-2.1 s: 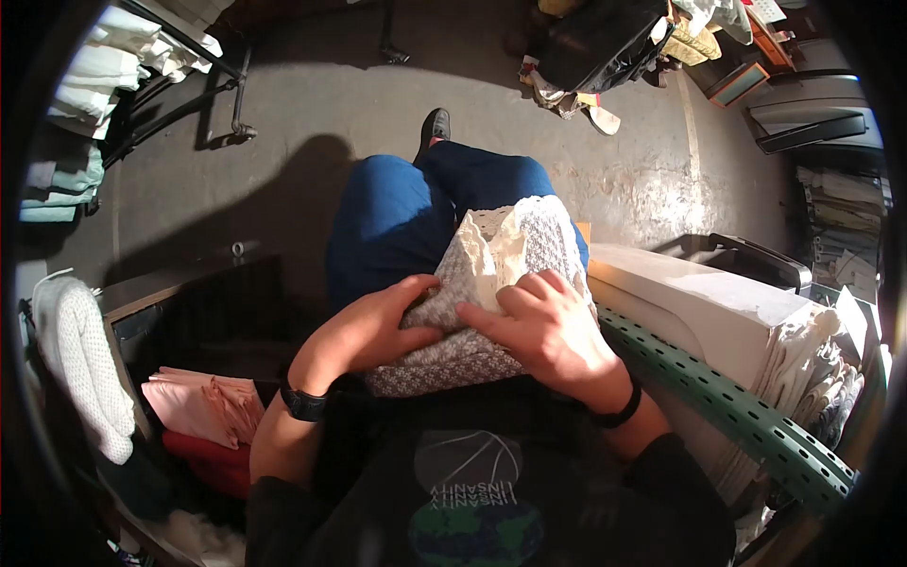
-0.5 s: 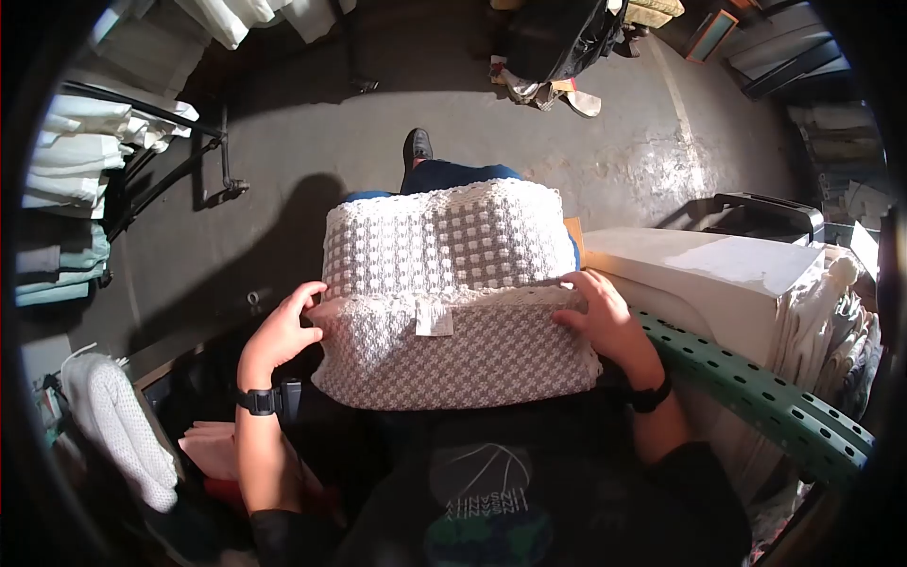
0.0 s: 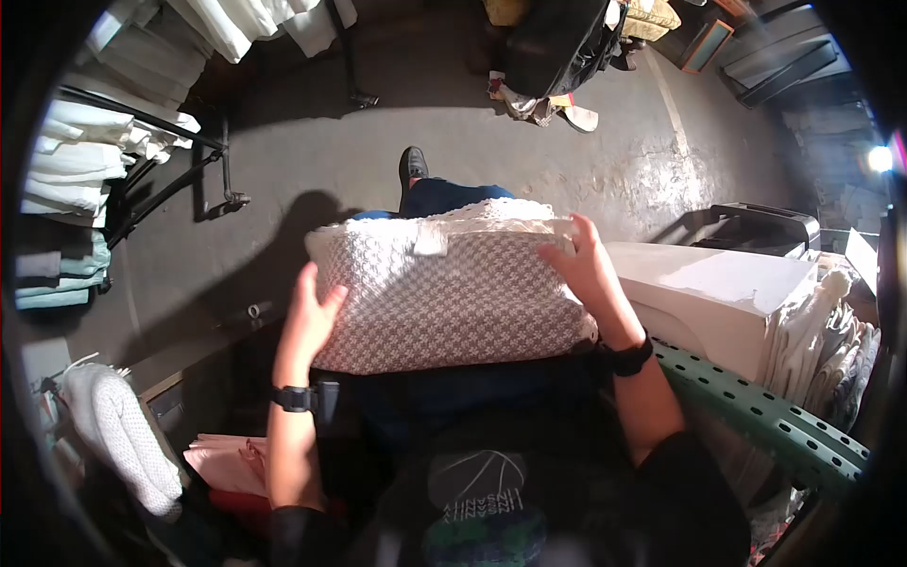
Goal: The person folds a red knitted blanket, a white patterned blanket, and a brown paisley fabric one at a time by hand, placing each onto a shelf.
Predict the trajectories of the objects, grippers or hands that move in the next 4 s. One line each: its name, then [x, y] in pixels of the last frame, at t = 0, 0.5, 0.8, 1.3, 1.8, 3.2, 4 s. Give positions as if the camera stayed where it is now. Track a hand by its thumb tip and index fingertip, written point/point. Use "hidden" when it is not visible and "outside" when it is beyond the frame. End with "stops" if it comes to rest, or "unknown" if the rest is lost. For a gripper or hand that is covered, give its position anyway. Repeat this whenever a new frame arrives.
white and gray patterned knit blanket: [451, 293] [455, 281] [445, 287] [441, 302] [480, 293] [385, 325] [392, 319]
left hand: [333, 285]/[311, 265] [321, 312]/[321, 309] [320, 328]/[317, 326] [326, 373]/[324, 372] [453, 405]/[437, 354] [355, 362]/[360, 334] [413, 414]/[390, 359]
right hand: [537, 248]/[569, 217] [582, 263]/[580, 246] [559, 283]/[562, 276] [576, 287]/[581, 280] [628, 272]/[628, 256] [431, 379]/[398, 346] [492, 378]/[464, 342]

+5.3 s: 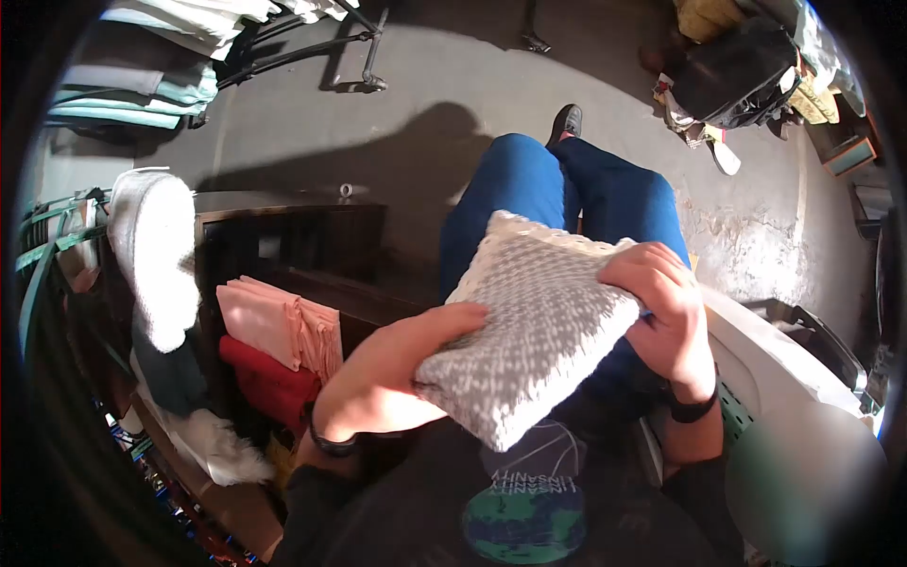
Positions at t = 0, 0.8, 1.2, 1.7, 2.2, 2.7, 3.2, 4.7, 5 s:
white and gray patterned knit blanket: [531, 320] [225, 348] [259, 347] [264, 350] [259, 344] [238, 315] stops
left hand: [465, 396]/[475, 324] [183, 404]/[200, 373] [248, 386]/[262, 373] [257, 391]/[270, 380] [265, 339]/[237, 336] [294, 336]/[270, 315] [578, 266]/[586, 269] [543, 235]/[548, 231] [546, 237]/[550, 235]
right hand: [620, 308]/[606, 272] [645, 217]/[636, 215] [635, 225]/[631, 217] [635, 227]/[629, 218] [642, 228]/[637, 219] [625, 233]/[620, 222] [679, 367]/[685, 360] unknown

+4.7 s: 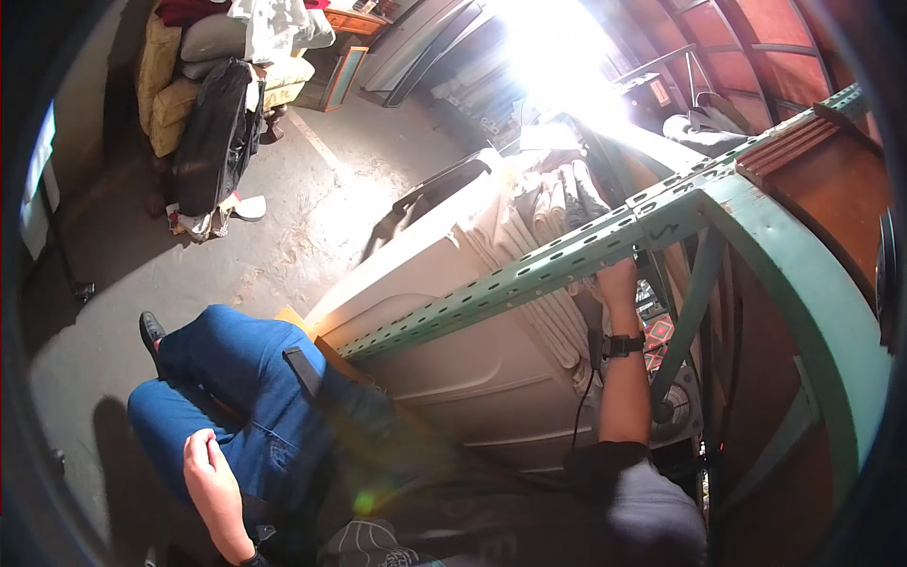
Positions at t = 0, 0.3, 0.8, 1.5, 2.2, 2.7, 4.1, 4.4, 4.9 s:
brown paisley fabric: [588, 206] [602, 213] [582, 225] [569, 302] [583, 354] [260, 373] [170, 436] [211, 414] [204, 413]
left hand: [208, 442]/[207, 436] [210, 442]/[210, 437] [206, 443]/[207, 437] [211, 443]/[207, 435] [214, 443]/[210, 436] [195, 442]/[204, 416] [138, 479]/[124, 447] [165, 474]/[155, 477] [265, 484]/[226, 440]
right hand: [592, 259]/[608, 241] [619, 274]/[647, 257] [566, 291]/[588, 262] [599, 316]/[598, 283] [651, 356]/[652, 314] [376, 381]/[356, 337] [258, 357]/[227, 317] [329, 338]/[316, 324] [278, 401]/[248, 353]

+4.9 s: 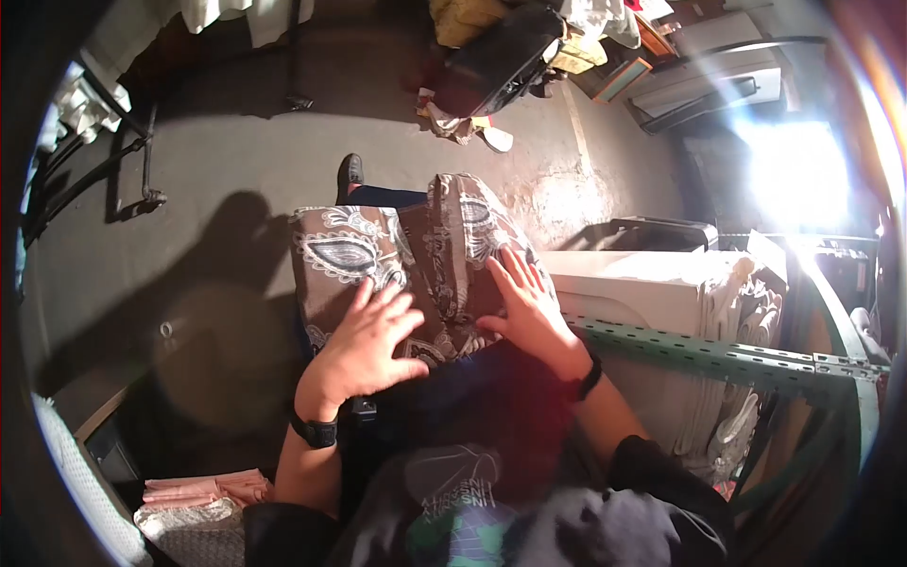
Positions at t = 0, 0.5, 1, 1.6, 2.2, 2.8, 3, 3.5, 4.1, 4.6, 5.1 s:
brown paisley fabric: [421, 276] [462, 270] [440, 280] [416, 287] [438, 287] [454, 324] [475, 317] [454, 320] [473, 310] [477, 311] [465, 310]
left hand: [421, 372]/[417, 312] [412, 368]/[439, 323] [350, 329]/[363, 248] [255, 407]/[212, 390] [335, 397]/[322, 344] [228, 418]/[226, 384] [290, 421]/[284, 395] [338, 331]/[341, 302] [308, 296]/[329, 247] [322, 294]/[346, 251] [308, 254]/[308, 246]
right hand: [486, 315]/[496, 259] [601, 245]/[605, 241] [493, 296]/[513, 258] [496, 299]/[513, 259] [546, 303]/[537, 269] [553, 373]/[551, 366] [541, 374]/[547, 359] [524, 276]/[523, 240] [589, 366]/[592, 361] [607, 358]/[598, 335] [568, 232]/[565, 220]

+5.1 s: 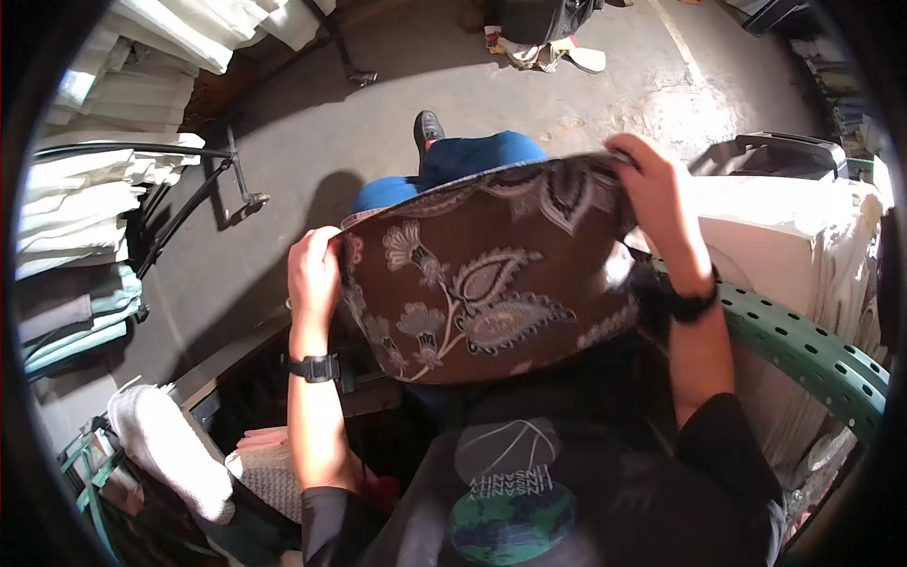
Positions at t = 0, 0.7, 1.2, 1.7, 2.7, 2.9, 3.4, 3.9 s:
brown paisley fabric: [485, 276] [508, 259] [492, 269] [480, 273] [483, 255] [484, 259] [451, 265] [461, 251]
left hand: [333, 239]/[334, 231] [409, 298]/[372, 255] [469, 392]/[458, 322] [464, 380]/[458, 318] [476, 344]/[451, 284] [404, 343]/[380, 299] [427, 283]/[454, 274] [450, 280]/[454, 249]
right hand: [614, 162]/[609, 146] [634, 159]/[628, 156] [614, 292]/[631, 288] [628, 286]/[629, 282] [776, 169]/[784, 143] [741, 162]/[749, 133] [463, 373]/[437, 336] [518, 351]/[490, 319]

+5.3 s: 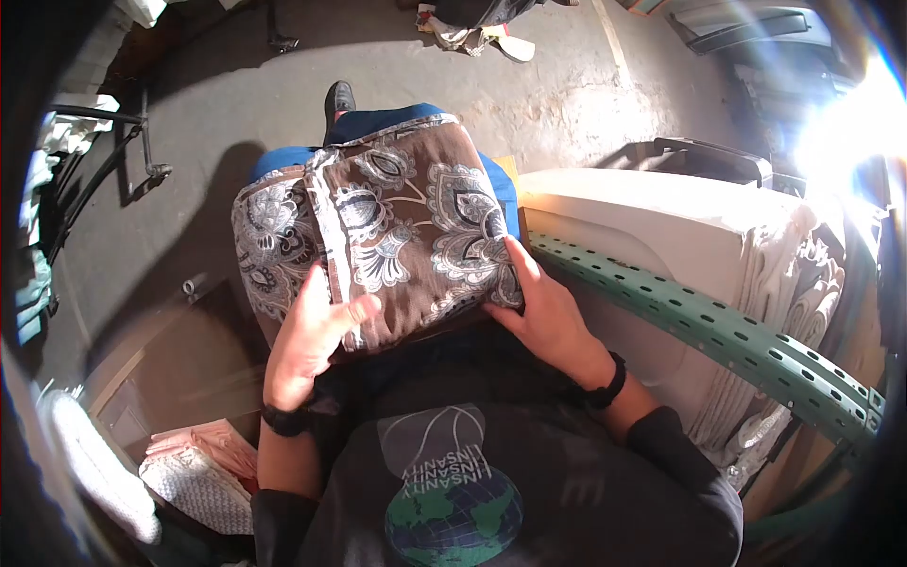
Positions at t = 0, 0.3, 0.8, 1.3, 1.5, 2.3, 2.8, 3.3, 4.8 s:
brown paisley fabric: [383, 238] [384, 240] [371, 243] [357, 233] [371, 233] [366, 238] [360, 243] [357, 252] [385, 236]
left hand: [372, 297]/[361, 260] [367, 312]/[351, 274] [392, 363]/[363, 290] [418, 346]/[394, 277] [444, 348]/[432, 277] [240, 323]/[258, 319] [208, 327]/[209, 312] [171, 363]/[169, 352] [453, 319]/[467, 289]
right hand: [490, 306]/[508, 238] [506, 308]/[490, 268] [488, 244]/[504, 203] [524, 192]/[534, 151] [584, 185]/[594, 155] [456, 263]/[463, 202] [475, 324]/[466, 236] [444, 335]/[428, 270] [536, 310]/[532, 261]

